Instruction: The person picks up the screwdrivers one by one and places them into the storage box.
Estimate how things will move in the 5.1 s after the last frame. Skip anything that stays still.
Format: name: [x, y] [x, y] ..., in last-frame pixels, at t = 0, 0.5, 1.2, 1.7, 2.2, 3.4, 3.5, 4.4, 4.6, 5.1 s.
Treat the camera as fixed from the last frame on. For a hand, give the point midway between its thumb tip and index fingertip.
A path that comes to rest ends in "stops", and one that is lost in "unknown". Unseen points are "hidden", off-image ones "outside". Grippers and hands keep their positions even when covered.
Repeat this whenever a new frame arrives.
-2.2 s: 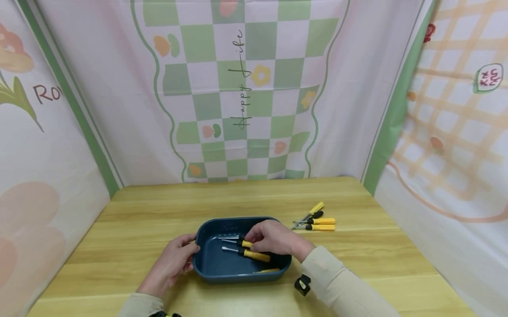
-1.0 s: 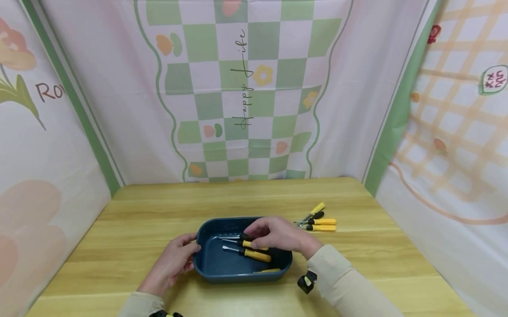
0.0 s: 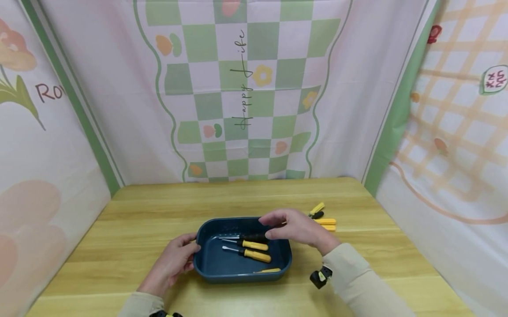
yellow and black screwdriver: [329, 228] [329, 228] [329, 228] [329, 228] [329, 228] [316, 228] stops
right hand: [274, 227] [284, 222] [304, 215] [315, 213] [322, 212] [327, 224] [328, 225] [327, 230] stops

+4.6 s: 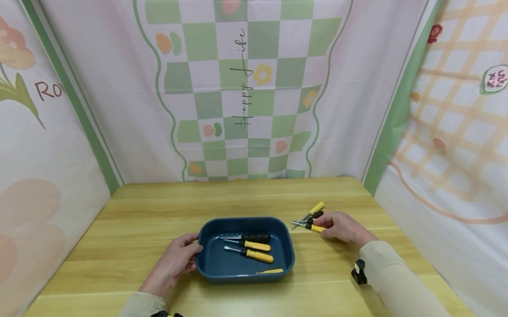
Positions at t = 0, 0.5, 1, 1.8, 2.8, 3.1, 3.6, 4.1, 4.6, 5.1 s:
yellow and black screwdriver: [314, 228] [315, 229] [315, 229] [314, 230] [305, 219] [300, 218] [290, 218] [280, 221] [269, 227] [261, 232]
right hand: [328, 230] [328, 232] [328, 233] [327, 233] [320, 222] [315, 221] [306, 220] [296, 223] [287, 228] [279, 233]

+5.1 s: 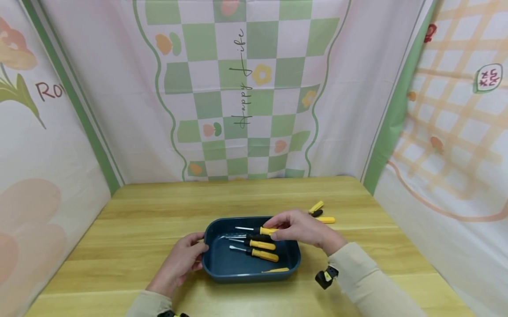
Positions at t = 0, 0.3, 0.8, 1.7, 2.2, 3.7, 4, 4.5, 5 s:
yellow and black screwdriver: [261, 230] [258, 234] [255, 240] [254, 251] [254, 253] [256, 268] stops
right hand: [279, 231] [276, 235] [273, 241] [270, 248] [270, 251] [270, 253] [270, 251] [269, 247] [270, 242]

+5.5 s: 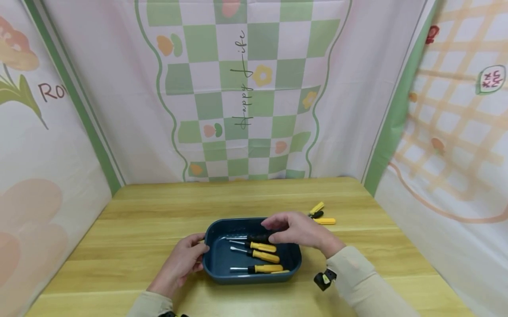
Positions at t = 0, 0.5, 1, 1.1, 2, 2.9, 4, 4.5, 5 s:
right hand: [276, 231] [285, 222] [294, 215] [295, 214] [316, 207] [325, 211] [328, 219] [328, 222] [329, 225]

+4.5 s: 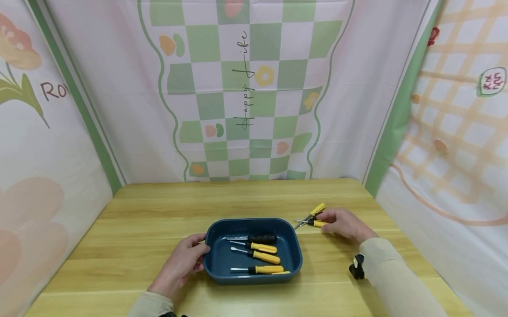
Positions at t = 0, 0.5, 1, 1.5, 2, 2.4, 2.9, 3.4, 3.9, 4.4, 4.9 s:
yellow and black screwdriver: [316, 224] [317, 225] [318, 225] [318, 227] [316, 228] [313, 229] [310, 226] [306, 223] [299, 221] [290, 222] [281, 226]
right hand: [329, 225] [331, 228] [332, 229] [332, 229] [331, 230] [329, 229] [326, 225] [322, 220] [316, 217] [308, 217] [299, 220]

